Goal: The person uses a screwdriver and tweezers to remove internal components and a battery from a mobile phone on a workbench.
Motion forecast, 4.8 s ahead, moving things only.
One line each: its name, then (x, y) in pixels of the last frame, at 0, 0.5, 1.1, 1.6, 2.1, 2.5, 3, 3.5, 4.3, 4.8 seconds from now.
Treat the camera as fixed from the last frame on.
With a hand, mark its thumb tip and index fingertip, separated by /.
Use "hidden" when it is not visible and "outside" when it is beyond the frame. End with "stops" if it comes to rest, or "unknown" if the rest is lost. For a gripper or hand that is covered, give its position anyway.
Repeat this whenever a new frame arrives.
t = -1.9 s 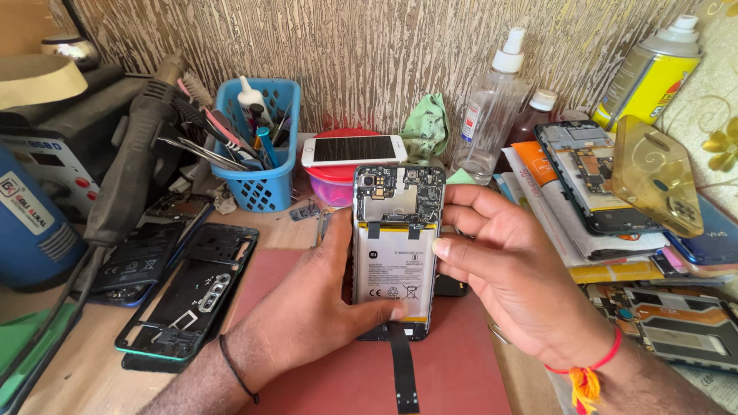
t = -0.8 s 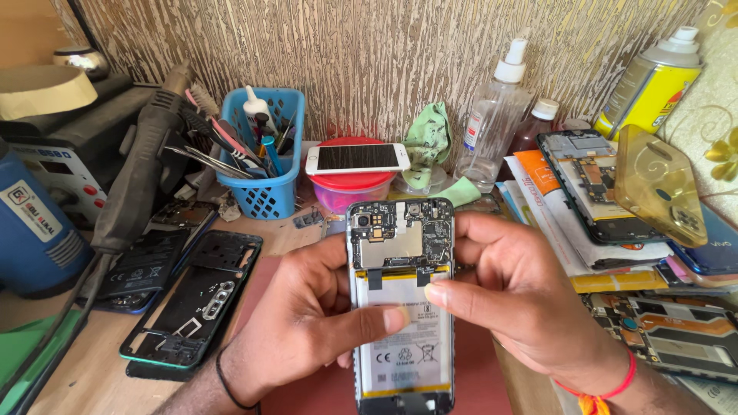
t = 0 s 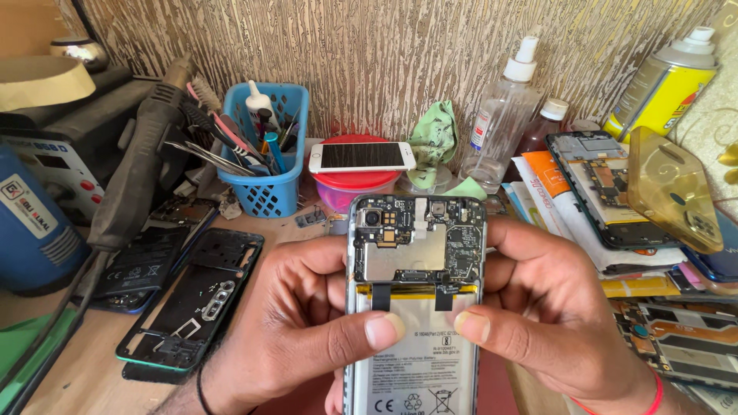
opened phone with exposed battery and circuit board: (413, 326) (420, 347) (421, 346) (431, 342) (424, 339) (429, 334) (430, 333) (422, 334) (421, 339) (420, 306)
left hand: (387, 329)/(413, 273) (396, 360)/(426, 303) (397, 362)/(427, 299) (398, 319)/(428, 306) (399, 340)/(421, 309) (393, 334)/(412, 301) (386, 326)/(413, 296) (382, 332)/(409, 281) (395, 341)/(414, 306) (396, 295)/(409, 276)
right hand: (472, 321)/(439, 248) (476, 335)/(441, 257) (476, 335)/(440, 252) (489, 347)/(451, 253) (472, 325)/(436, 255) (468, 324)/(432, 253) (463, 330)/(427, 254) (455, 332)/(412, 267) (457, 331)/(416, 273) (476, 286)/(409, 249)

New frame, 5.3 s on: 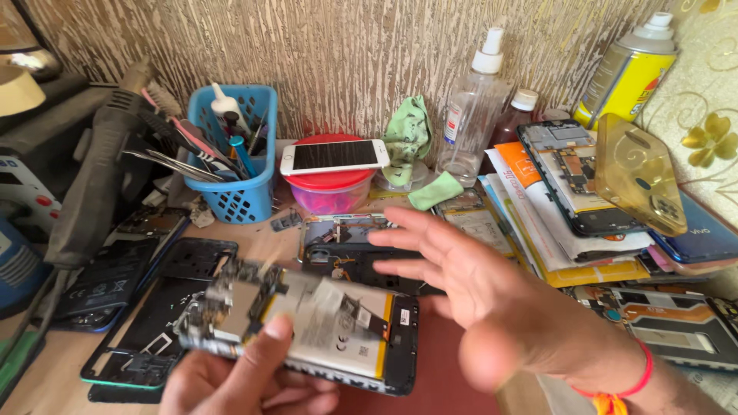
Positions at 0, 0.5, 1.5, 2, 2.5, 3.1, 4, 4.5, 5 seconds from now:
opened phone with exposed battery and circuit board: (302, 326) (335, 352) (347, 376) (337, 370) (335, 364) (333, 367) (329, 363) (331, 364) (337, 360)
small blue screwdriver: (244, 158) (244, 158) (360, 255) (487, 329) (466, 327) (421, 364) (423, 338) (423, 336) (426, 354)
left hand: (283, 323)/(286, 328) (171, 360)/(144, 315) (315, 198)/(333, 170) (369, 401)/(398, 346) outside/(386, 356) outside/(391, 355) outside/(384, 347) outside/(387, 346) outside/(387, 351)
right hand: (480, 342)/(386, 211) outside/(378, 309) (402, 313)/(410, 223) (475, 359)/(473, 267) (440, 363)/(467, 260) (415, 397)/(396, 338) (411, 378)/(412, 319) (413, 377)/(412, 317) (434, 380)/(412, 327)

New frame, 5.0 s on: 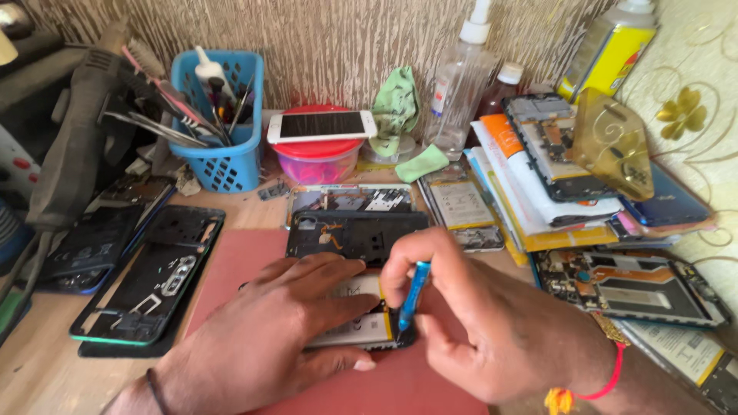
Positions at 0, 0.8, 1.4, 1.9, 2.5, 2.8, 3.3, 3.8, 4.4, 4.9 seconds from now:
small blue screwdriver: (412, 300) (421, 288) (445, 287) (436, 297) (435, 302) (435, 295) (438, 288) (437, 285) (442, 296) (471, 290)
left hand: (365, 370)/(374, 304) (375, 346)/(399, 332) (382, 345)/(398, 334) (386, 352)/(386, 338) (386, 355)/(387, 337) (341, 252)/(339, 241) (337, 249)/(335, 241) (394, 339)/(397, 327) (403, 341)/(411, 331) (403, 345)/(401, 338)
right hand: (418, 325)/(398, 274) (398, 335)/(412, 256) (438, 324)/(441, 261) (433, 346)/(428, 272) (438, 328)/(420, 281) (425, 341)/(432, 269) (424, 329)/(433, 267) (425, 320)/(427, 264) (425, 335)/(431, 254) (467, 315)/(475, 255)

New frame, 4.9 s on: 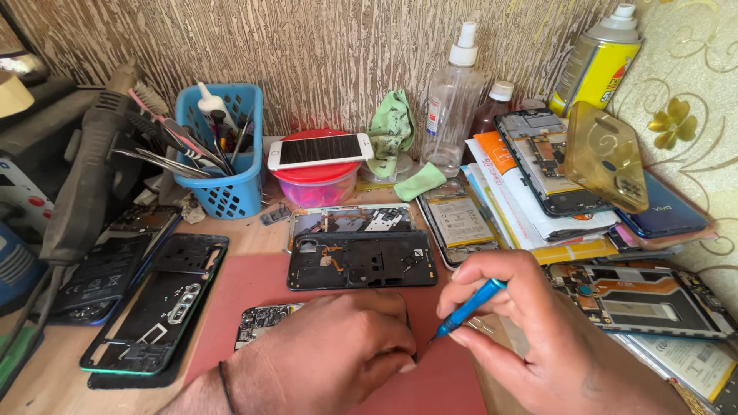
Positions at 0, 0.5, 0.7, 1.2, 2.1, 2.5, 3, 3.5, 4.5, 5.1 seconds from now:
small blue screwdriver: (466, 310) (462, 307) (458, 304) (450, 300) (415, 273) (413, 283) (415, 285) (419, 286) (422, 275) (419, 284)
left hand: (400, 368)/(398, 361) (400, 373)/(394, 362) (405, 371)/(396, 359) (366, 314)/(369, 296) (327, 275)/(326, 265) (331, 279)/(326, 270) (331, 278)/(326, 269) (337, 268)/(337, 259) (397, 336)/(399, 323) (396, 336)/(400, 325)
right hand: (463, 336)/(468, 276) (461, 337)/(464, 275) (453, 331)/(458, 268) (444, 326)/(450, 263) (406, 319)/(397, 251) (399, 314)/(387, 257) (427, 314)/(404, 264) (413, 323)/(396, 266) (402, 315)/(407, 254) (410, 334)/(399, 257)

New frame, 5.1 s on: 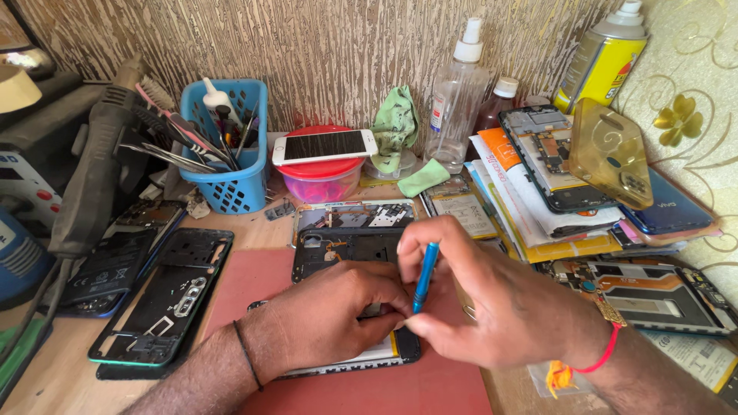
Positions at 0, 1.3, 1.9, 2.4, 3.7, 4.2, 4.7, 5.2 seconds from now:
small blue screwdriver: (424, 279) (428, 274) (431, 271) (426, 262) (424, 269) (430, 253) stops
left hand: (401, 331)/(405, 320) (398, 331)/(404, 319) (395, 324)/(402, 318) (381, 316)/(390, 309) (369, 315)/(383, 312) (382, 319)/(394, 313) (393, 318)/(400, 311) (390, 313)/(390, 305)
right hand: (416, 329)/(406, 251) (412, 316)/(417, 244) (427, 304)/(417, 244) (418, 292)/(413, 232) (435, 288)/(406, 239) (416, 286)/(413, 231) (410, 289)/(416, 231) (407, 280)/(417, 220)

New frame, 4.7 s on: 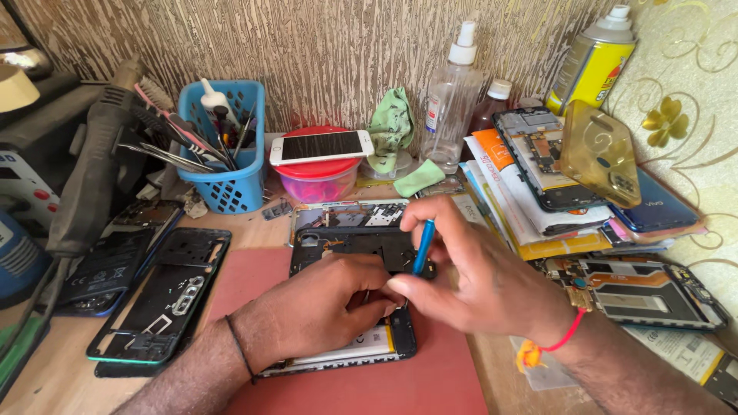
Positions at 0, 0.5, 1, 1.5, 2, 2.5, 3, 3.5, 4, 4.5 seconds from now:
small blue screwdriver: (422, 252) (422, 255) (424, 252) (413, 262) (404, 265) (403, 267) (407, 257) (408, 261) stops
left hand: (389, 314)/(396, 308) (386, 310)/(386, 303) (386, 307)/(390, 302) (383, 307)/(390, 303) (382, 308)/(385, 301) (382, 310)/(384, 303) (380, 312)/(387, 306) (377, 314)/(378, 309) (380, 313)/(382, 304) (366, 250)/(343, 261)
right hand: (406, 286)/(411, 230) (403, 277)/(412, 219) (415, 285)/(406, 222) (413, 292)/(402, 230) (386, 306)/(388, 229) (398, 296)/(377, 240) (398, 297)/(396, 238) (394, 289)/(405, 236) (399, 283)/(409, 235) (400, 281)/(405, 230)

